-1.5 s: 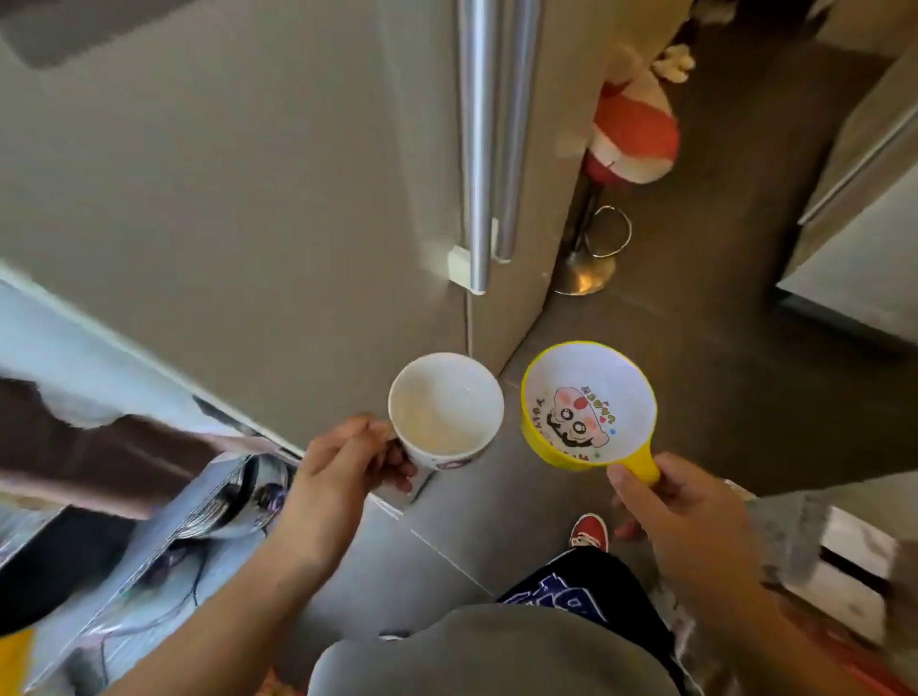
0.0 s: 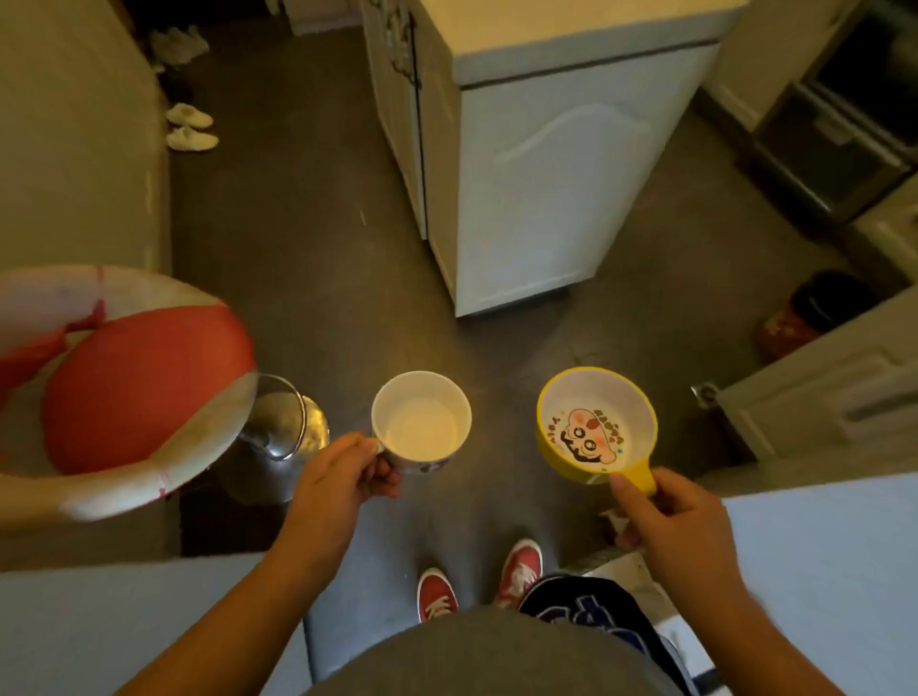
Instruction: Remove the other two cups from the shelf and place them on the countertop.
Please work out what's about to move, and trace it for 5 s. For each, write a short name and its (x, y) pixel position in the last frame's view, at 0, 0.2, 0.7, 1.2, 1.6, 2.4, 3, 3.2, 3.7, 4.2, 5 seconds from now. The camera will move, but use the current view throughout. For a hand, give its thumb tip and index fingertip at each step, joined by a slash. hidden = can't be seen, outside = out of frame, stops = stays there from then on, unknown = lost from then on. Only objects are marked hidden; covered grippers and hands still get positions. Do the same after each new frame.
white mug with handle: (422, 420) (493, 323) (575, 186) (624, 108) (766, 94) (841, 37) outside outside outside outside outside
yellow cartoon cup with handle: (597, 425) (645, 396) (693, 252) (731, 145) (838, 169) outside outside outside outside outside outside
left hand: (368, 439)/(390, 466) (445, 336)/(458, 355) (530, 192)/(545, 196) (594, 104)/(599, 110) (736, 83)/(738, 87) (810, 37)/(833, 33) outside outside outside outside outside
right hand: (611, 482)/(619, 506) (652, 446)/(655, 462) (695, 288)/(698, 302) (727, 169)/(727, 172) (821, 188)/(814, 194) outside outside outside outside outside outside

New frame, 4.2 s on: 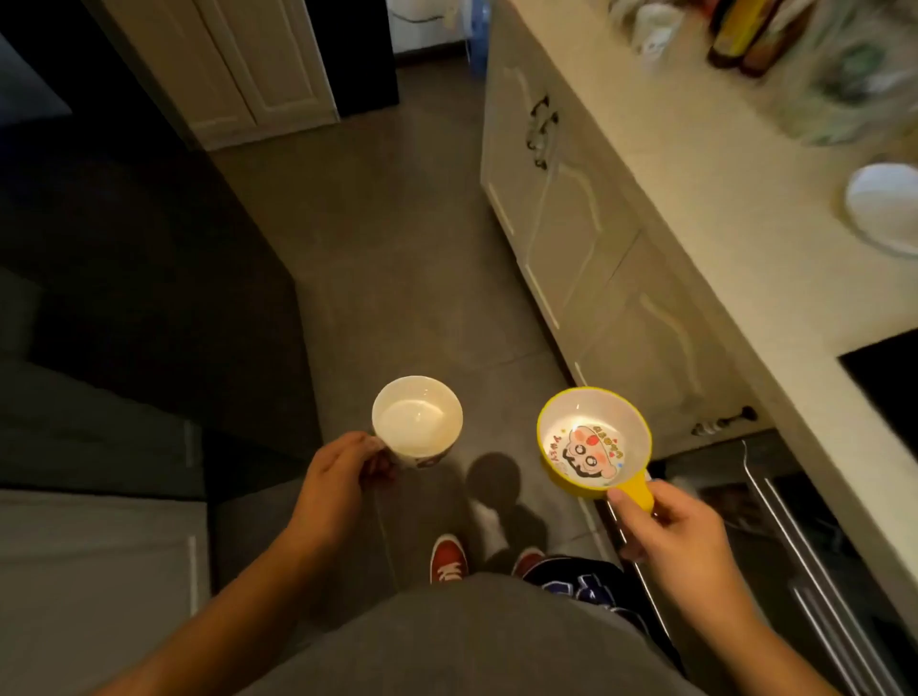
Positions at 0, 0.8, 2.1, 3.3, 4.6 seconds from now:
white mug with handle: (417, 420) (445, 166) outside (580, 6) (579, 23)
yellow cartoon cup with handle: (594, 442) (553, 142) (578, 12) (607, 12) (606, 35)
left hand: (370, 437)/(393, 461) (411, 181)/(432, 185) outside outside (540, 16)/(565, 3)
right hand: (611, 496)/(621, 520) (569, 167)/(576, 179) (572, 30)/(573, 29) (588, 21)/(579, 25) (579, 42)/(573, 55)

